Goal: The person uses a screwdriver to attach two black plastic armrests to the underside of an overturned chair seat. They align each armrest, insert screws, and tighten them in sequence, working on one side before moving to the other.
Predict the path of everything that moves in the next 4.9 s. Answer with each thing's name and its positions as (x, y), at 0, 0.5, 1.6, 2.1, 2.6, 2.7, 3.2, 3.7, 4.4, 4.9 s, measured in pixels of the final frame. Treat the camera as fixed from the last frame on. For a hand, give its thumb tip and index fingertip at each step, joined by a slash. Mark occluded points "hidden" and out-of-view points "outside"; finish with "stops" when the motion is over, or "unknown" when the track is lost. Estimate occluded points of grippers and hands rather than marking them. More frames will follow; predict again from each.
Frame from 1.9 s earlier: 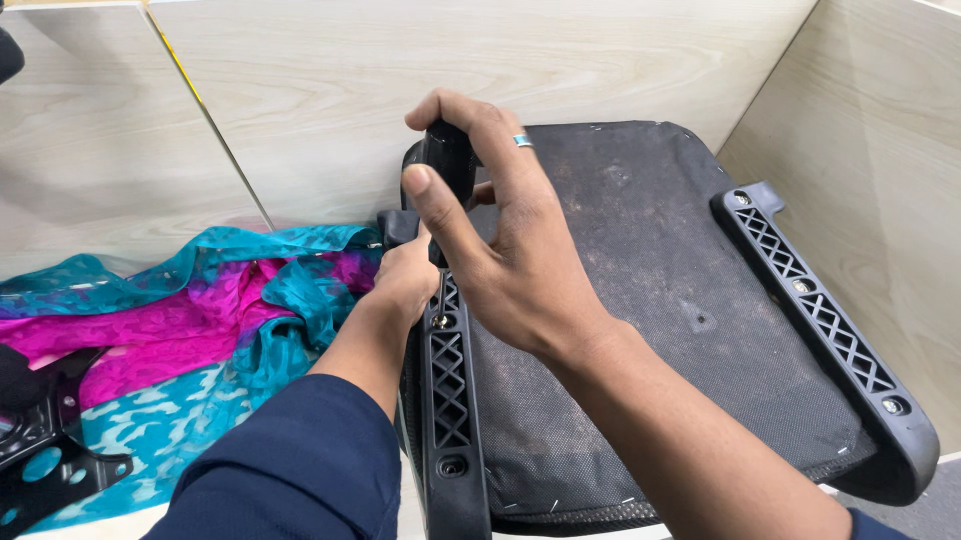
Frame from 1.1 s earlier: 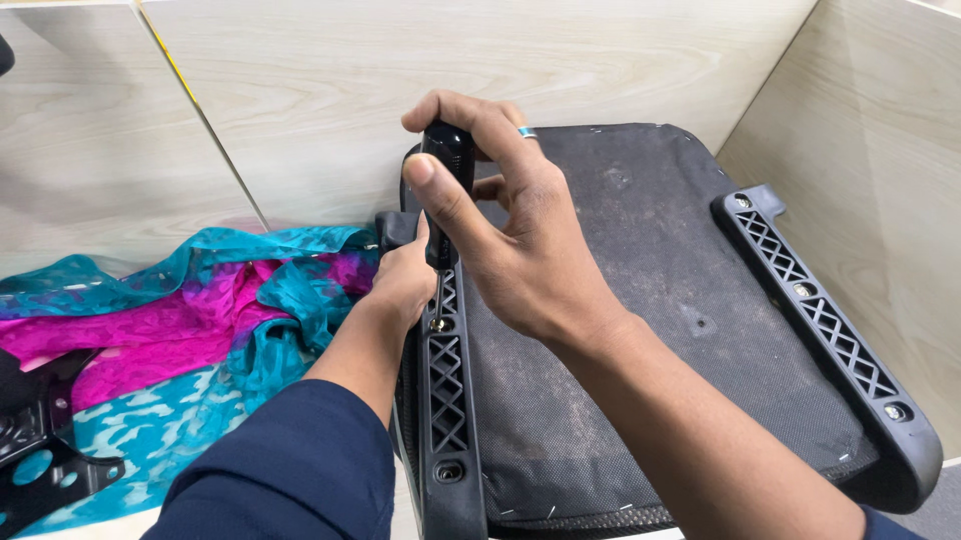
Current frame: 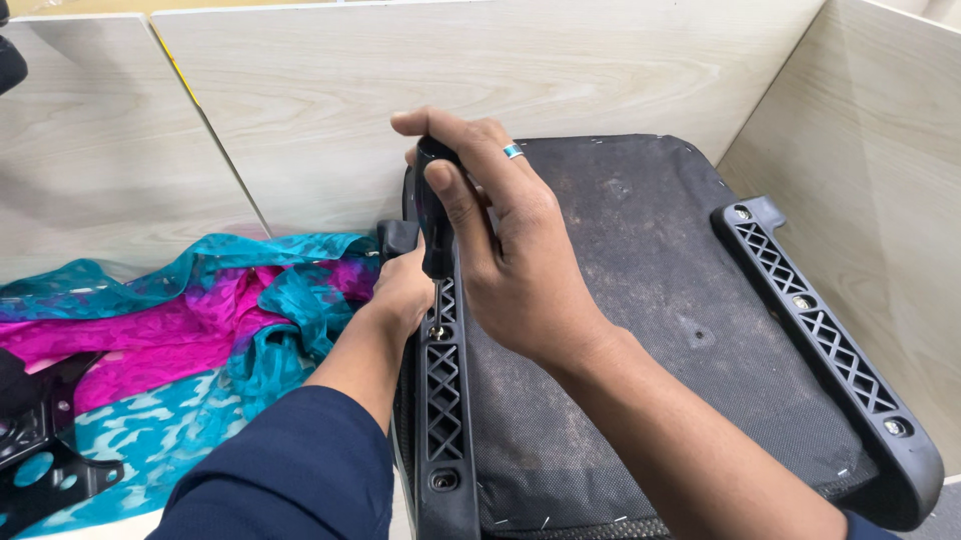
black-handled screwdriver: (435, 222) (429, 225) (457, 218) (513, 220) (450, 319) (450, 318) (442, 319) (436, 322) (442, 318) (433, 326)
left hand: (436, 284)/(428, 224) (438, 255)/(430, 263) (437, 235)/(411, 231) (426, 219)/(398, 277) stops
right hand: (421, 166)/(394, 115) (409, 181)/(378, 122) (425, 207)/(432, 108) (465, 207)/(474, 170) (424, 341)/(445, 326) (424, 339)/(447, 327) (427, 331)/(447, 333) (434, 334)/(447, 333) (431, 336)/(451, 333) (439, 343)/(449, 339)

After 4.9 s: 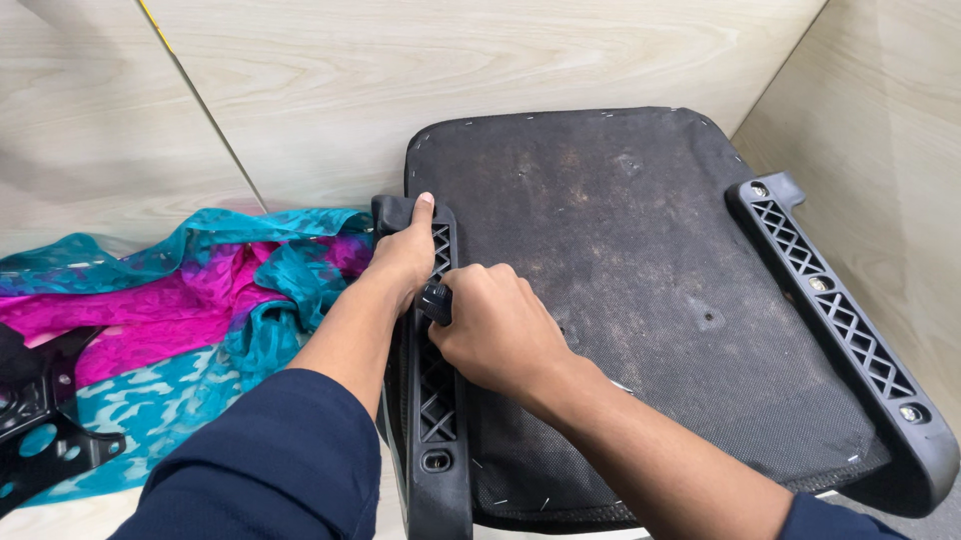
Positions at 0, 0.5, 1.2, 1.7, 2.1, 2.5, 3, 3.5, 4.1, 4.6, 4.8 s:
black-handled screwdriver: (435, 303) (441, 303) (537, 371) (511, 372) (532, 359) (559, 339) (576, 343) (591, 342) (528, 363) (475, 416) (479, 410)
silver screw: hidden hidden (459, 320) (438, 303) (463, 299) (497, 287) (517, 290) (540, 285) (451, 322) (368, 368) (341, 383)
black plastic loop armrest: (434, 375) (434, 375) (433, 357) (423, 338) (443, 333) (453, 325) (460, 337) (451, 337) (438, 336) stops
left hand: (426, 195)/(403, 253) (428, 198)/(406, 252) (424, 200)/(410, 256) (421, 211)/(457, 244) (386, 220)/(451, 252) (402, 238)/(464, 268) (415, 245)/(451, 282) (438, 262)/(443, 292) (434, 317)/(449, 307) (358, 371)/(363, 370) (328, 384)/(326, 386)
right hand: (441, 321)/(451, 317) (436, 318)/(461, 321) (470, 306)/(468, 319) (454, 293)/(472, 299) (474, 287)/(489, 288) (508, 276)/(522, 274) (528, 282)/(538, 280) (553, 280)/(547, 283) (462, 304)/(470, 319) (396, 332)/(411, 359) (410, 330)/(426, 347)

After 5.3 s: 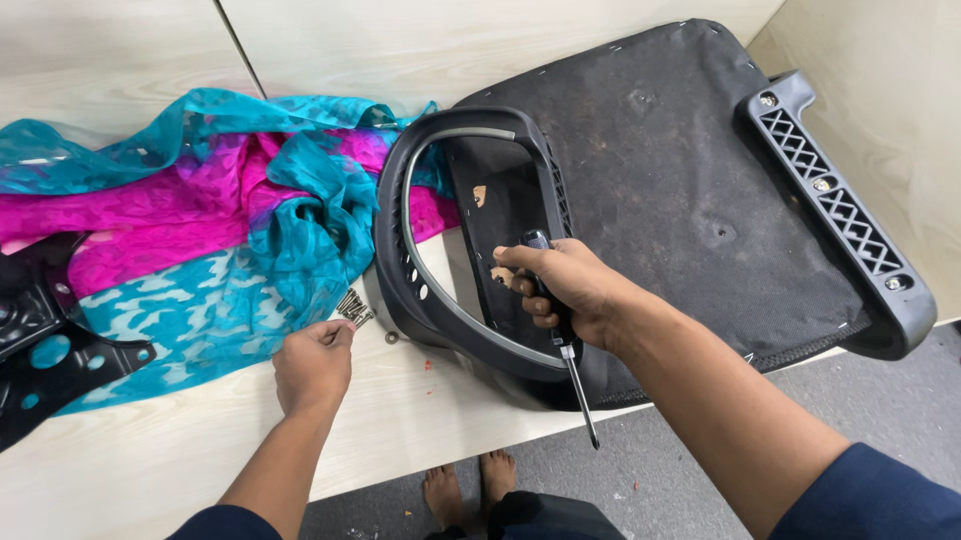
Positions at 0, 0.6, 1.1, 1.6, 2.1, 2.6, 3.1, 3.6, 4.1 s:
black-handled screwdriver: (563, 334) (562, 332) (575, 319) (691, 319) (765, 282) (862, 271) (952, 264) outside outside
black chair seat: (653, 218) (653, 218) (653, 218) (653, 218) (653, 218) (653, 218) (653, 218) (703, 234) (704, 231)
black plastic loop armrest: (838, 210) (838, 210) (838, 210) (838, 210) (838, 210) (838, 210) (838, 210) (909, 226) (912, 229)
left hand: (348, 328)/(348, 329) (356, 318)/(349, 323) (402, 294)/(406, 289) (588, 276)/(586, 267) (773, 260)/(753, 281) (869, 257)/(831, 258) (921, 291)/(898, 307) (941, 309)/(938, 368) (855, 338)/(817, 353)
right hand: (498, 256)/(510, 278) (505, 247)/(514, 271) (558, 257)/(542, 250) (668, 286)/(638, 290) (786, 300)/(740, 271) (868, 289)/(822, 177) (939, 245)/(909, 149) outside (936, 239)/(926, 251)

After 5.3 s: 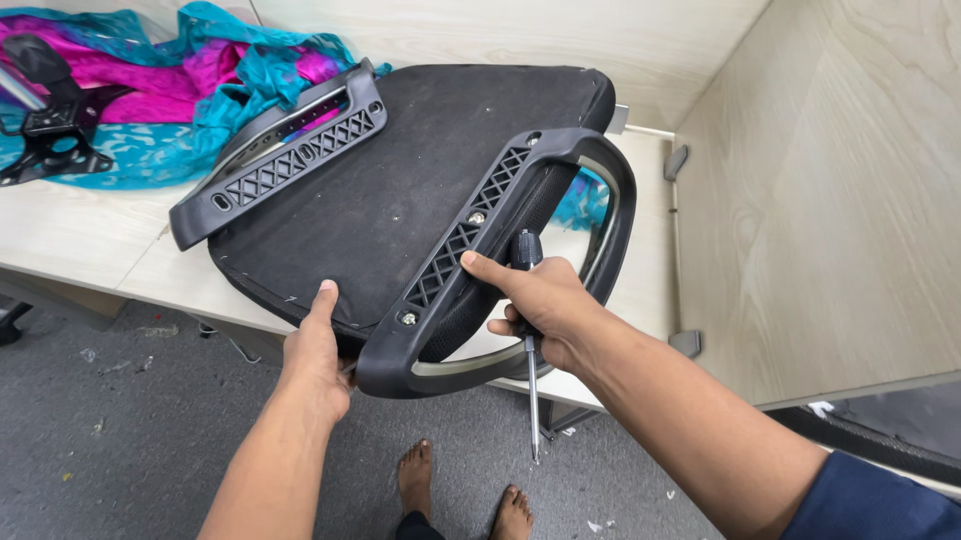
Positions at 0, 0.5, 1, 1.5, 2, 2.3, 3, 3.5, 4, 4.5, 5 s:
black-handled screwdriver: (530, 330) (547, 333) (545, 225) (476, 210) (402, 167) (403, 148) (392, 165) (389, 167) (393, 186) (380, 204) (383, 195)
black chair seat: (413, 202) (409, 208) (422, 209) (397, 198) (442, 169) (495, 147) (548, 94) stops
black plastic loop armrest: (495, 262) (504, 265) (499, 269) (484, 274) (501, 261) (515, 248) (522, 250) stops
left hand: (327, 285)/(340, 321) (367, 296)/(297, 302) (500, 290)/(533, 311) (440, 284)/(489, 311) (436, 276)/(468, 299) (435, 268)/(455, 282) (465, 261)/(471, 291) (463, 257)/(474, 281) (445, 260)/(466, 283) (449, 263)/(482, 281) (458, 260)/(478, 285)
right hand: (467, 265)/(479, 296) (499, 245)/(509, 280) (506, 183)/(513, 118) (434, 170)/(388, 113) (357, 149)/(302, 79) (359, 124)/(302, 44) (345, 159)/(289, 55) (340, 169)/(286, 58) (359, 200)/(290, 125) (331, 203)/(261, 149) (342, 205)/(277, 136)

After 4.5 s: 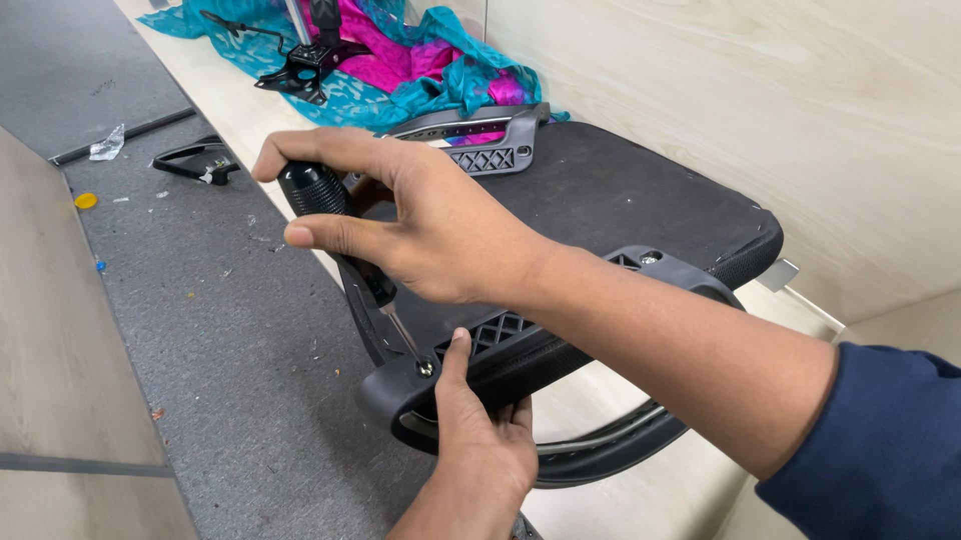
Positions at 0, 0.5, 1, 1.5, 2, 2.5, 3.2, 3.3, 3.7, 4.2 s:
black-handled screwdriver: (359, 261) (372, 252) (391, 266) (395, 266) (376, 282) (390, 247) (428, 276) (424, 276) (410, 281) (390, 261)
black plastic loop armrest: (548, 360) (550, 356) (553, 354) (559, 353) (562, 354) (569, 344) (566, 350) stops
right hand: (300, 244)/(274, 172) (321, 247)/(299, 165) (302, 223)/(343, 187) (363, 221)/(367, 181) (289, 258)/(321, 237) (322, 199)/(336, 161) (399, 265)/(469, 261) (393, 278)/(467, 260) (423, 285)/(429, 265) (327, 252)/(331, 191)

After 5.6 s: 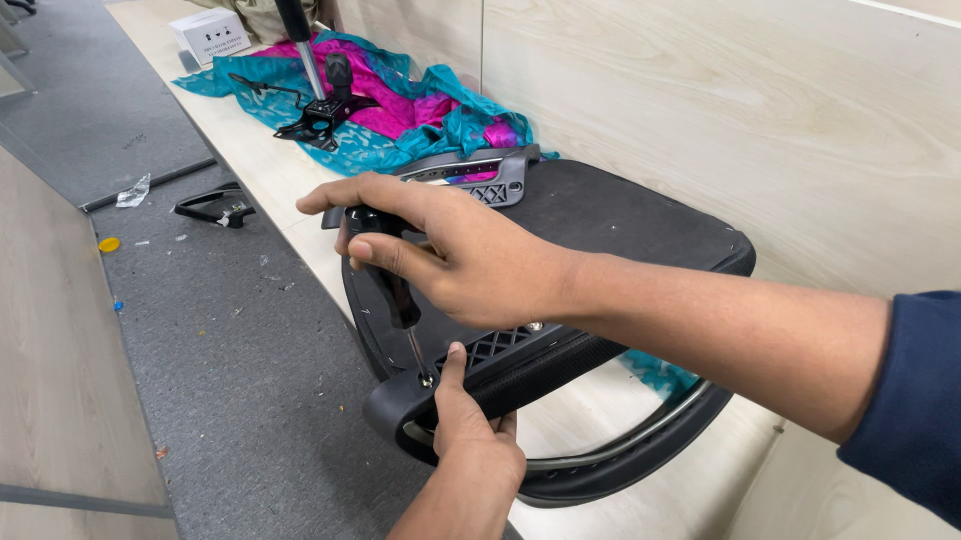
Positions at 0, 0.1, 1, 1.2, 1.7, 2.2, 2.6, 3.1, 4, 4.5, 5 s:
black-handled screwdriver: (393, 285) (398, 283) (398, 283) (400, 277) (383, 292) (390, 282) (392, 282) (393, 285) (387, 277) (376, 287) (366, 282)
right hand: (342, 251)/(304, 206) (340, 249)/(309, 217) (354, 260)/(328, 217) (367, 240)/(321, 183) (351, 262)/(301, 220) (338, 250)/(308, 220) (343, 252)/(299, 202) (349, 257)/(315, 210) (343, 245)/(310, 201) (339, 246)/(289, 206) (330, 262)/(285, 209)

